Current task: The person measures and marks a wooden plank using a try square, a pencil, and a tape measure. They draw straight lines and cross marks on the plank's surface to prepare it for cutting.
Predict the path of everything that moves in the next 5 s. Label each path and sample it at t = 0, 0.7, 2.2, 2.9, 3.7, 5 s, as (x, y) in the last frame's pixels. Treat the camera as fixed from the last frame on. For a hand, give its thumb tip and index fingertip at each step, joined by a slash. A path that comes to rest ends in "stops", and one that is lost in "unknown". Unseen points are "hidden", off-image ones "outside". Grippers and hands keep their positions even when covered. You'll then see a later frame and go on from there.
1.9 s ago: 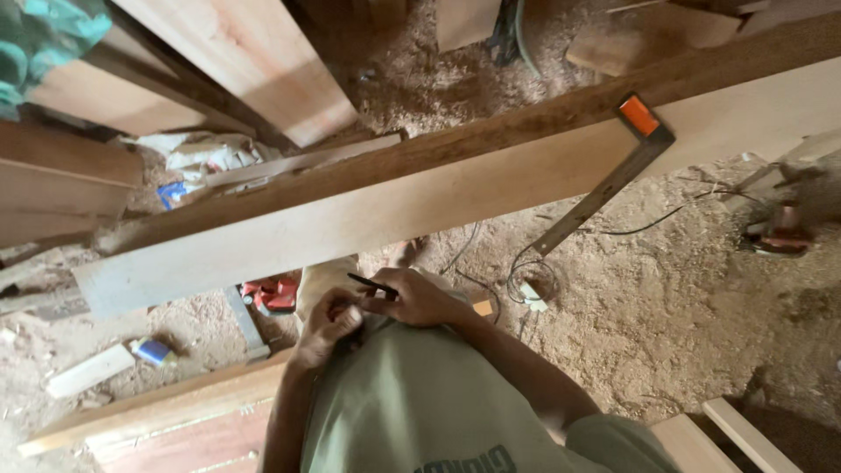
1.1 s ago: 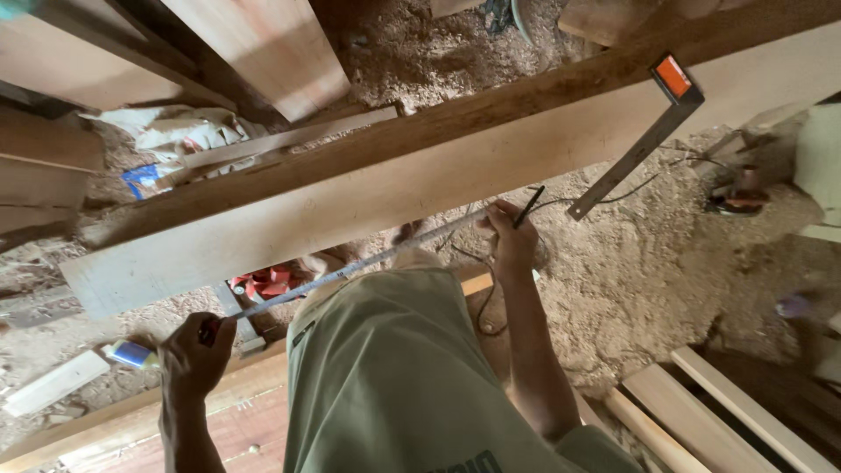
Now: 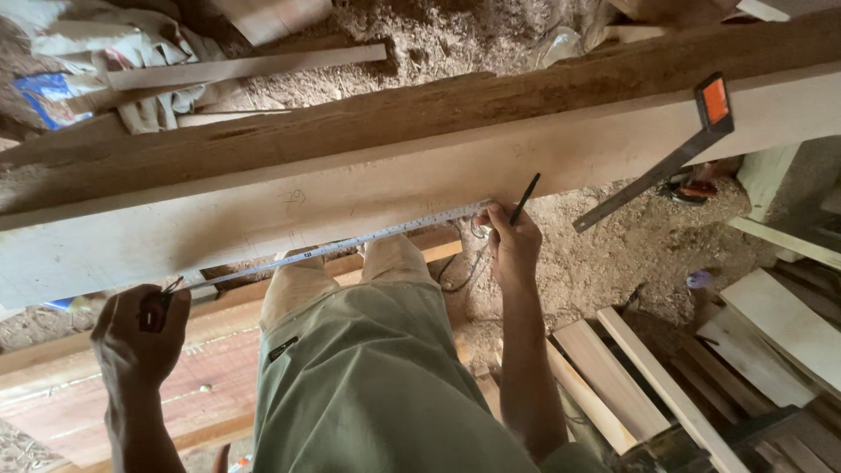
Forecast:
red and black tape measure: (155, 309) (155, 304) (83, 311) (58, 336) (108, 322) (88, 354)
black marking pencil: (524, 198) (530, 200) (582, 239) (539, 205) (561, 211) (604, 257)
left hand: (178, 295)/(160, 300) (181, 290)/(160, 294) (128, 284)/(117, 291) (64, 300)/(68, 308) (80, 313)/(92, 320) (136, 323)/(119, 320)
right hand: (493, 208)/(493, 204) (497, 215)/(510, 208) (552, 243)/(558, 236) (510, 215)/(518, 215) (529, 217)/(542, 214) (580, 253)/(591, 239)

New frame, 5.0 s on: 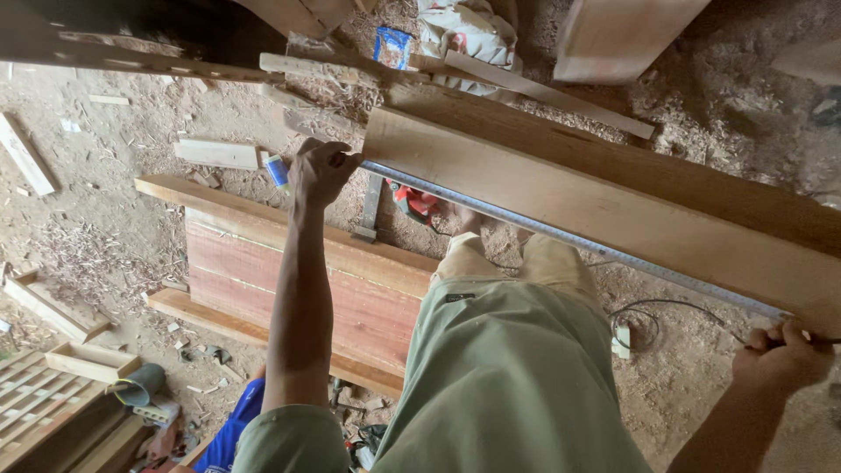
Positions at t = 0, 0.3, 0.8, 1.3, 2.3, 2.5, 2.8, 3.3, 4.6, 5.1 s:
red and black tape measure: (336, 159) (334, 161) (329, 167) (329, 153) (231, 122) stops
black marking pencil: (817, 342) (821, 342) outside (457, 209) (470, 196) (479, 196) (488, 163) (474, 155) hidden hidden
left hand: (359, 159)/(346, 149) (361, 159)/(347, 150) (357, 160)/(341, 147) (362, 141)/(348, 136) (337, 253)/(357, 256) (316, 330)/(336, 326) (281, 468)/(294, 453) (345, 439)/(351, 429) outside outside
right hand: (787, 324)/(812, 318) (789, 326)/(811, 317) (811, 321)/(818, 314) (449, 218)/(454, 209) (468, 209)/(477, 200) (478, 208)/(479, 192) (481, 180)/(490, 172) (467, 175)/(472, 163) unknown

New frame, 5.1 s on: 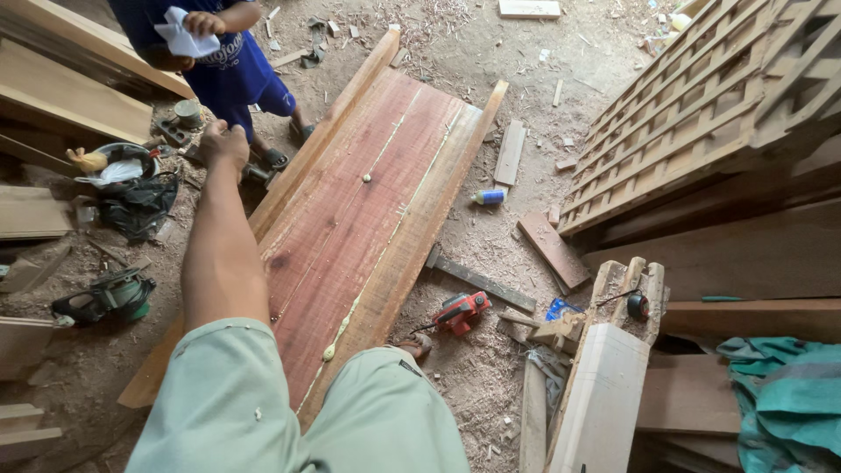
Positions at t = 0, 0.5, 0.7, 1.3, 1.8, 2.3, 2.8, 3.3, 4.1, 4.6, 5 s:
black marking pencil: hidden outside outside (570, 418) outside outside outside outside outside outside outside
folded white paper: (187, 34) (185, 97) (182, 115) (437, 255) (532, 402) (539, 416) (542, 416) (548, 411) (568, 402) (566, 427) (566, 426)
left hand: (238, 129)/(225, 124) (204, 109)/(160, 121) (198, 119)/(155, 134) (432, 251)/(416, 215) (556, 374)/(576, 387) (551, 398)/(575, 397) (558, 419)/(575, 413) (567, 410)/(592, 402) (583, 420)/(605, 408) (583, 420)/(596, 413) (580, 419)/(588, 409)

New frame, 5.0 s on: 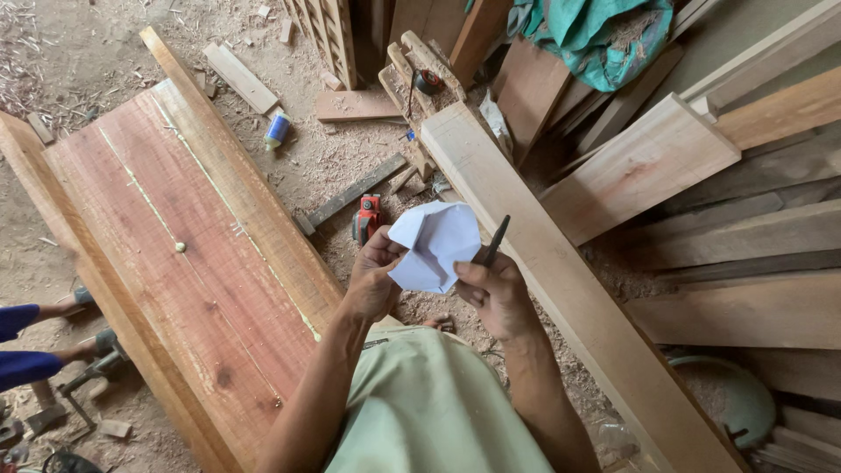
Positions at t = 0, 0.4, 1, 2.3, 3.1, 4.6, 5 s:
black marking pencil: (495, 242) (508, 249) (508, 248) (495, 251) (539, 236) (550, 251) (555, 246)
folded white paper: (435, 246) (436, 244) (439, 242) (448, 237) (459, 245) (464, 231) (468, 227)
left hand: (408, 251)/(405, 238) (409, 251)/(407, 231) (413, 255)/(418, 226) (419, 253)/(438, 235) (431, 258)/(447, 244) (440, 240)/(453, 228) (445, 230)/(458, 224)
right hand: (463, 268)/(473, 277) (474, 254)/(489, 284) (467, 265)/(475, 226) (462, 258)/(465, 228) (495, 241)/(500, 220) (510, 252)/(500, 228) (507, 260)/(499, 228)

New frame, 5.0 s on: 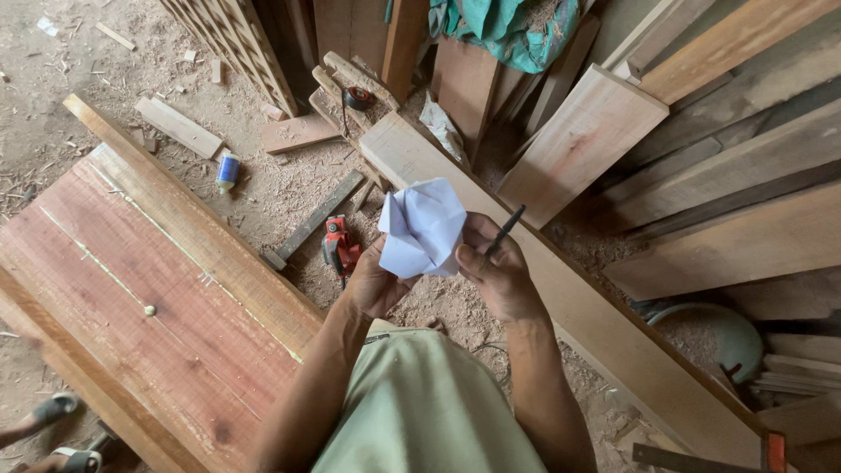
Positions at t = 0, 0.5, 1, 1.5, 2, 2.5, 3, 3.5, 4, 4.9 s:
black marking pencil: (503, 231) (515, 244) (504, 265) (506, 256) (508, 259) (518, 253) (517, 258) (518, 263) (516, 267) (540, 209)
folded white paper: (420, 230) (412, 224) (430, 229) (444, 243) (456, 229) (460, 223) (457, 221) (453, 224) (457, 229) (451, 218)
left hand: (401, 237)/(413, 229) (410, 243)/(427, 230) (414, 268)/(421, 228) (422, 252)/(415, 216) (444, 232)/(433, 199) (435, 225)/(423, 212) (431, 220)/(417, 210) (428, 227)/(422, 224) (429, 228)/(425, 229) (426, 206)/(430, 194)
right hand: (460, 255)/(449, 225) (468, 242)/(471, 214) (481, 240)/(475, 242) (485, 238)/(482, 240) (493, 232)/(492, 227) (500, 233)/(496, 227) (499, 236)/(496, 230) (475, 243)/(484, 230) (467, 257)/(491, 222) (505, 197)/(503, 180)

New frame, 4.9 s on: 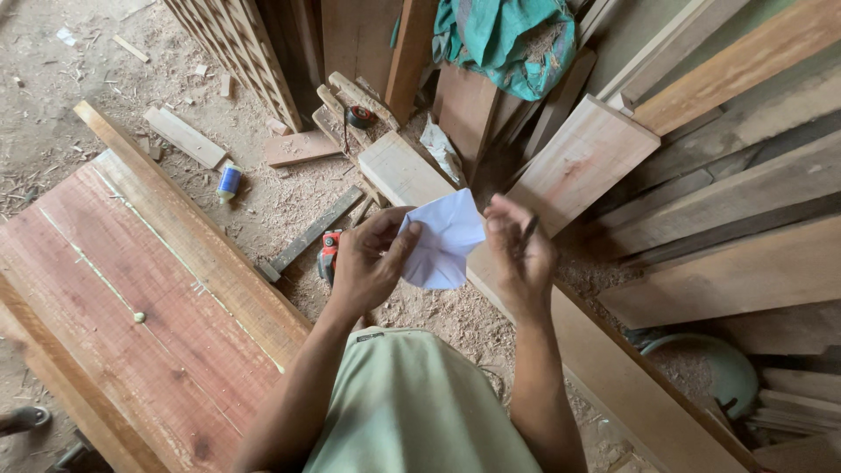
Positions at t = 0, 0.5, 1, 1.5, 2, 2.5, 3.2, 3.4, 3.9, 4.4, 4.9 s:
black marking pencil: (527, 234) (499, 250) (501, 230) (503, 235) (505, 225) (493, 248) (489, 237) (486, 235) (446, 240) (439, 245) (461, 230)
folded white paper: (440, 239) (440, 246) (441, 252) (442, 264) (437, 253) (444, 254) (441, 260) (440, 265) (402, 242) (406, 240) (425, 235)
left hand: (416, 228)/(421, 215) (426, 233)/(424, 219) (423, 228)/(429, 214) (413, 227)/(433, 221) (415, 235)/(424, 216) (414, 240)/(429, 230) (424, 271)/(434, 242) (423, 274)/(430, 248) (374, 236)/(390, 232) (396, 253)/(387, 236) (412, 241)/(403, 229)
right hand: (492, 221)/(491, 204) (461, 234)/(464, 237) (461, 234)/(461, 225) (467, 243)/(462, 244) (474, 233)/(468, 209) (452, 239)/(455, 220) (450, 250)/(440, 228) (452, 249)/(437, 232) (410, 264)/(434, 213) (414, 252)/(413, 232) (431, 253)/(426, 240)

